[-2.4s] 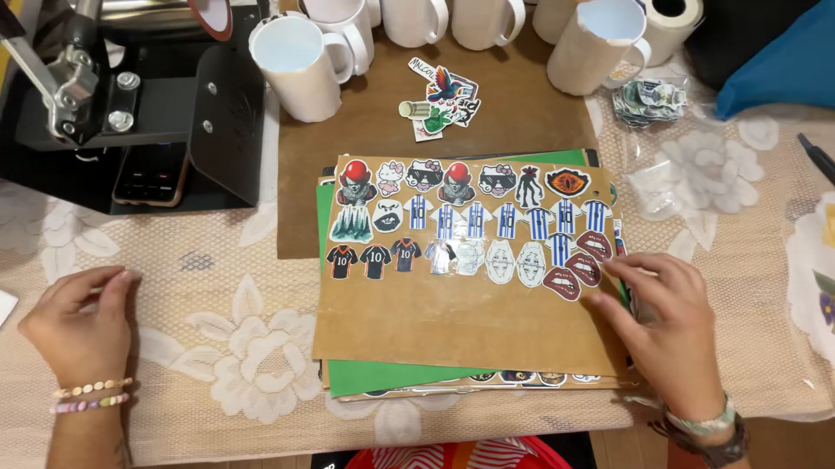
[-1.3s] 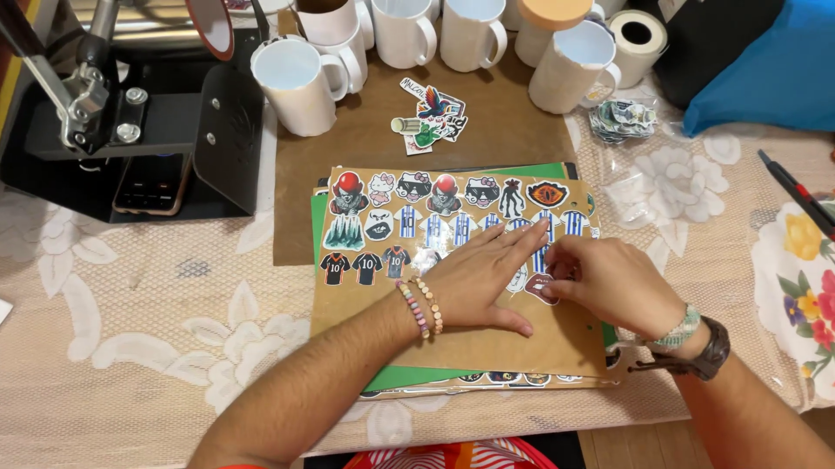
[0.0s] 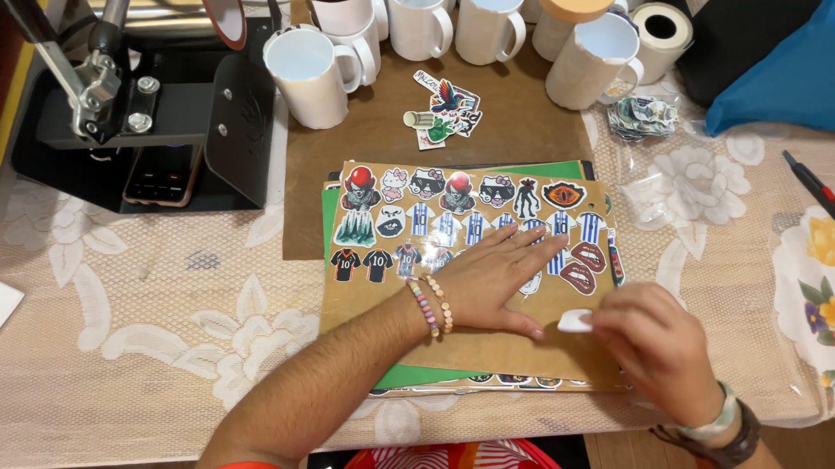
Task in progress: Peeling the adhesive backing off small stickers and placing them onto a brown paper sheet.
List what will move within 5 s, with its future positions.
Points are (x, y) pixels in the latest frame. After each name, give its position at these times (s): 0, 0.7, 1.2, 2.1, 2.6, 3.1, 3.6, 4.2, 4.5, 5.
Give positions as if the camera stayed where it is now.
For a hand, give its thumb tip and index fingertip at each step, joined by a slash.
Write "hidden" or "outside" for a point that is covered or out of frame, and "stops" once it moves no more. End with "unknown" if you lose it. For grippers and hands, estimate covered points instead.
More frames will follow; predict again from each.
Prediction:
red lips sticker: (575, 320) (527, 327) (512, 330) (511, 320) (512, 323) (511, 320) (509, 320) (507, 315) (506, 317) (497, 313)
red lips sticker: (578, 276) (578, 276) (578, 276) (578, 279) (576, 266) (585, 262) (605, 253) (519, 314) (510, 307) (506, 304)
left hand: (545, 342)/(567, 241) (528, 318)/(533, 328) (512, 319)/(519, 334) (510, 320)/(509, 319) (512, 322)/(507, 323) (512, 320)/(504, 323) (510, 321)/(505, 323) (500, 315)/(511, 303) (503, 311)/(502, 314) (499, 306)/(502, 312)
right hand: (599, 327)/(595, 319) (546, 348)/(547, 334) (546, 340)/(528, 326) (568, 299)/(588, 266) (584, 279)/(591, 268) (599, 266)/(631, 248) (622, 258)/(653, 242) (541, 327)/(578, 295) (527, 321)/(562, 292) (507, 319)/(548, 280)

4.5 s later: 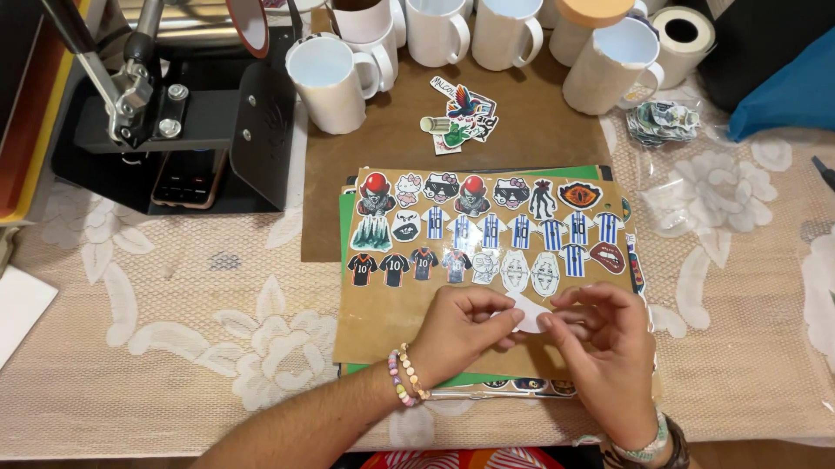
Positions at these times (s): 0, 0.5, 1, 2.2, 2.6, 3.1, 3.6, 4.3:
red lips sticker: (524, 322) (516, 317) (497, 265) hidden hidden hidden hidden hidden
red lips sticker: (530, 311) (526, 308) (500, 258) (468, 105) stops
red lips sticker: (607, 258) (607, 258) (607, 258) (607, 258) (607, 258) (609, 250) (652, 228) (586, 263)
left hand: (522, 316)/(521, 318) (518, 310)/(521, 316) (494, 260)/(479, 235) (582, 313)/(583, 241) (576, 311)/(580, 239) (572, 310)/(580, 242) (573, 310)/(580, 242) (571, 270)/(581, 266)
right hand: (547, 326)/(583, 297) (526, 323)/(568, 284) (653, 285)/(700, 262) (597, 277)/(598, 266) (651, 245)/(644, 249) (606, 269)/(621, 215) (669, 232)/(714, 198) (586, 273)/(594, 267)

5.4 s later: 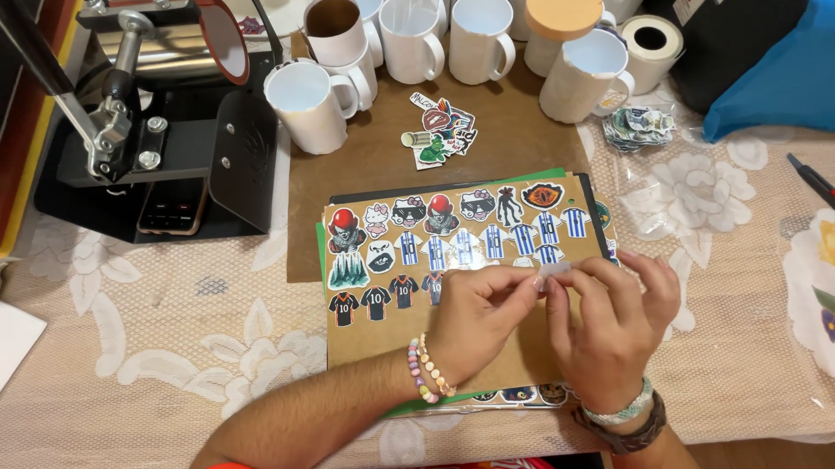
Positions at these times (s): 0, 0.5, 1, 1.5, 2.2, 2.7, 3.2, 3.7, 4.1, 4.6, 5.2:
red lips sticker: (551, 272) (527, 250) (438, 118) stops
white oval face sticker: (526, 286) (526, 286) (526, 286) (526, 286) (539, 256) (533, 245) (463, 147) stops
left hand: (536, 283)/(548, 281) (512, 249)/(520, 256) (414, 136)/(417, 141) (482, 302)/(490, 275) (494, 374)/(495, 270) (493, 308)/(479, 312) (490, 327)/(467, 289) (499, 342)/(460, 285) (499, 344)/(459, 284) (466, 312)/(465, 321) (472, 311)/(478, 300)
right hand: (554, 274)/(564, 278) (620, 268)/(604, 270) (683, 306)/(676, 310) (594, 300)/(585, 277) (557, 255)/(567, 238) (549, 249)/(582, 218) (474, 193)/(478, 135) (485, 324)/(479, 256) (488, 321)/(476, 249) (516, 268)/(505, 232) (501, 304)/(493, 263)

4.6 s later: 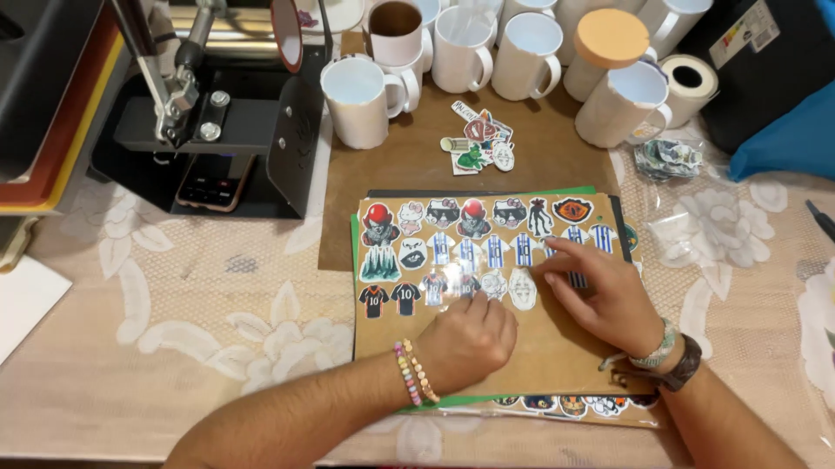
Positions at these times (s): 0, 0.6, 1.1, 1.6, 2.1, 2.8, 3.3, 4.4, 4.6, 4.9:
white oval face sticker: (522, 289) (515, 290) (533, 275) (544, 289) (529, 288) (527, 292) (485, 125) (480, 132) stops
left hand: (499, 314)/(495, 323) (504, 314)/(510, 304) (520, 315)/(485, 313) (534, 314)/(529, 268) (521, 299)/(532, 301) (518, 297)/(527, 303) (473, 134)/(471, 135) (582, 259)/(580, 244) (573, 238)/(592, 233) (580, 249)/(589, 244)
right hand: (551, 276)/(545, 241) (534, 309)/(531, 269) (555, 278)/(575, 246) (571, 279)/(575, 223) (532, 307)/(542, 281) (579, 272)/(583, 262) (592, 262)/(596, 249) (607, 268)/(585, 221) (600, 271)/(576, 232) (596, 277)/(577, 249)

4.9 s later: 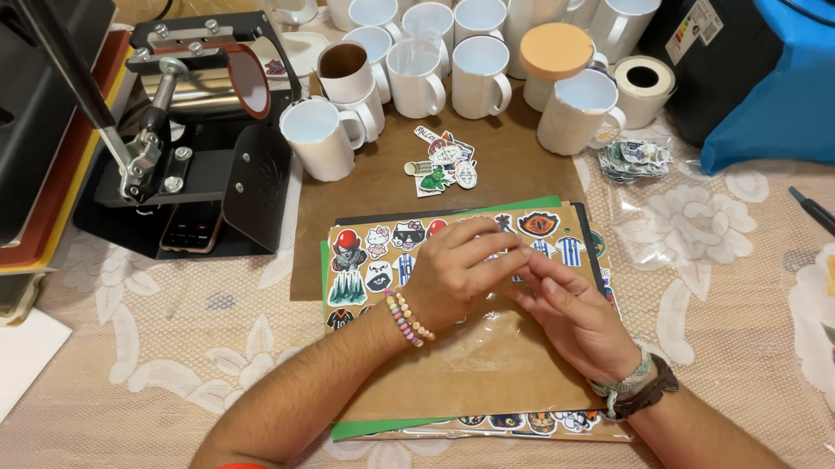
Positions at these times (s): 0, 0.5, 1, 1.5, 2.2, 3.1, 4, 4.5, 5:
white cartoon figure sticker: (458, 305) (458, 305) (458, 305) (455, 305) (473, 284) (442, 155) (430, 163) stops
left hand: (516, 259)/(524, 253) (456, 360)/(454, 237) (441, 368)/(433, 246) (441, 369)/(433, 243) (443, 371)/(439, 244) (423, 173)/(422, 178) (430, 315)/(428, 293) (408, 314)/(428, 307) (411, 317)/(419, 307)
right hand: (544, 285)/(525, 259) (505, 334)/(493, 279) (451, 326)/(445, 275) (466, 298)/(476, 241) (485, 279)/(501, 232) (458, 307)/(455, 265) (475, 291)/(471, 257) (460, 323)/(450, 271) (457, 348)/(429, 308)

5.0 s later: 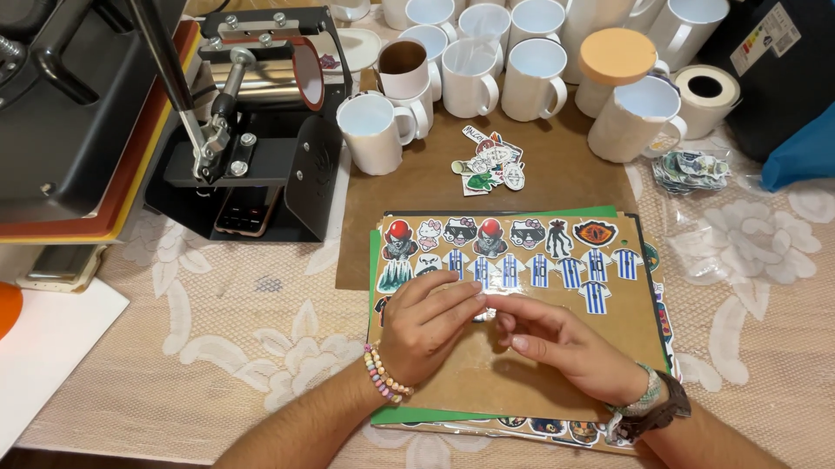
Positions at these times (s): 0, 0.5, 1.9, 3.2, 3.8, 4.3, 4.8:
black number 10 jersey sticker: (485, 311) (485, 311) (481, 305) (504, 271) (479, 300) (483, 305) (488, 171)
left hand: (474, 307)/(482, 297) (482, 336)/(497, 301) (474, 318)/(472, 289) (484, 344)/(465, 260) (472, 301)/(481, 300) (479, 309)/(486, 306) (482, 175)/(487, 174)
right hand: (514, 342)/(484, 301) (516, 333)/(500, 303) (495, 305)/(479, 265) (515, 268)/(554, 207) (482, 313)/(512, 277) (493, 304)/(518, 251) (537, 267)/(583, 219)

